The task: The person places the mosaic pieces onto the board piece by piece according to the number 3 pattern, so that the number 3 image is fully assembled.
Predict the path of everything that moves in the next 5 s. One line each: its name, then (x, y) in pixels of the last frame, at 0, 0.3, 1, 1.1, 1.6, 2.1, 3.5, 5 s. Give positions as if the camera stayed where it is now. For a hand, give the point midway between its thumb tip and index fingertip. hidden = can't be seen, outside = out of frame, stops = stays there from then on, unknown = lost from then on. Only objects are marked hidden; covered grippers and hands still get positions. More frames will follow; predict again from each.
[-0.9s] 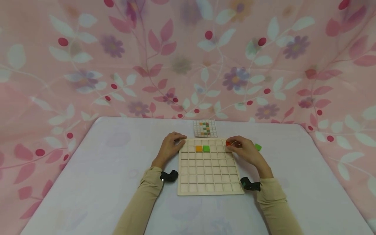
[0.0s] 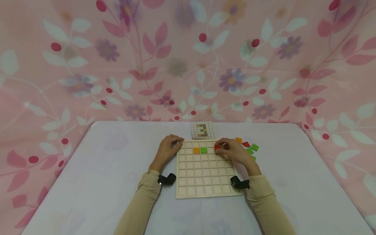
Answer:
right hand: (214, 149) (212, 150) (209, 150) (209, 150) (209, 150) (208, 151) (210, 148) (233, 152)

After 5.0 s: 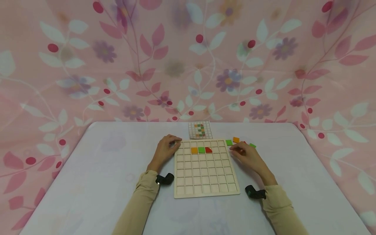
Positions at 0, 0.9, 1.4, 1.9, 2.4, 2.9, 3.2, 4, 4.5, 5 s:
green square mosaic tile: hidden hidden (249, 158) (249, 158) (249, 159) (248, 158) (244, 156) (236, 153) (230, 152) (225, 151)
right hand: (230, 151) (247, 157) (248, 160) (249, 160) (249, 160) (247, 159) (243, 158) (235, 155) (229, 154) (224, 153)

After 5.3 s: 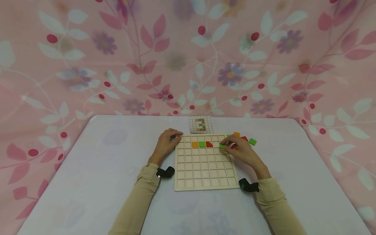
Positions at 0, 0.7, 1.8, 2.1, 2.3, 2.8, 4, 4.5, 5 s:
green square mosaic tile: (223, 146) (215, 150) (212, 151) stops
right hand: (221, 148) (213, 151) (210, 154) (210, 154) (210, 154) (210, 154) (217, 149) (231, 144) (237, 147)

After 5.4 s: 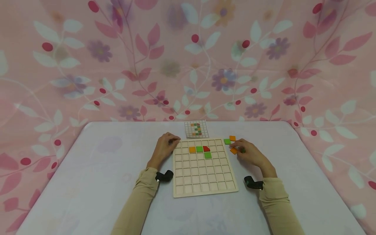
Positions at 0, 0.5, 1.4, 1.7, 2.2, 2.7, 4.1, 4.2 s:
orange square mosaic tile: (234, 151) (235, 151) (235, 151) (234, 151) (231, 149) (227, 151) (220, 153) (219, 153)
right hand: (234, 151) (234, 152) (233, 153) (232, 152) (230, 151) (226, 153) (218, 155) (218, 155)

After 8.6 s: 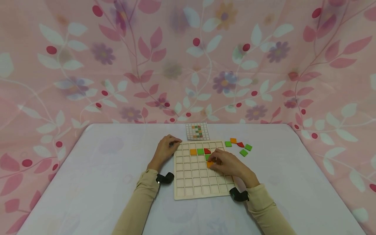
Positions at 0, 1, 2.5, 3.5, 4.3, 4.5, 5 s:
right hand: (208, 166) (217, 158) (246, 145) (247, 148) (246, 145) (246, 144) (242, 141)

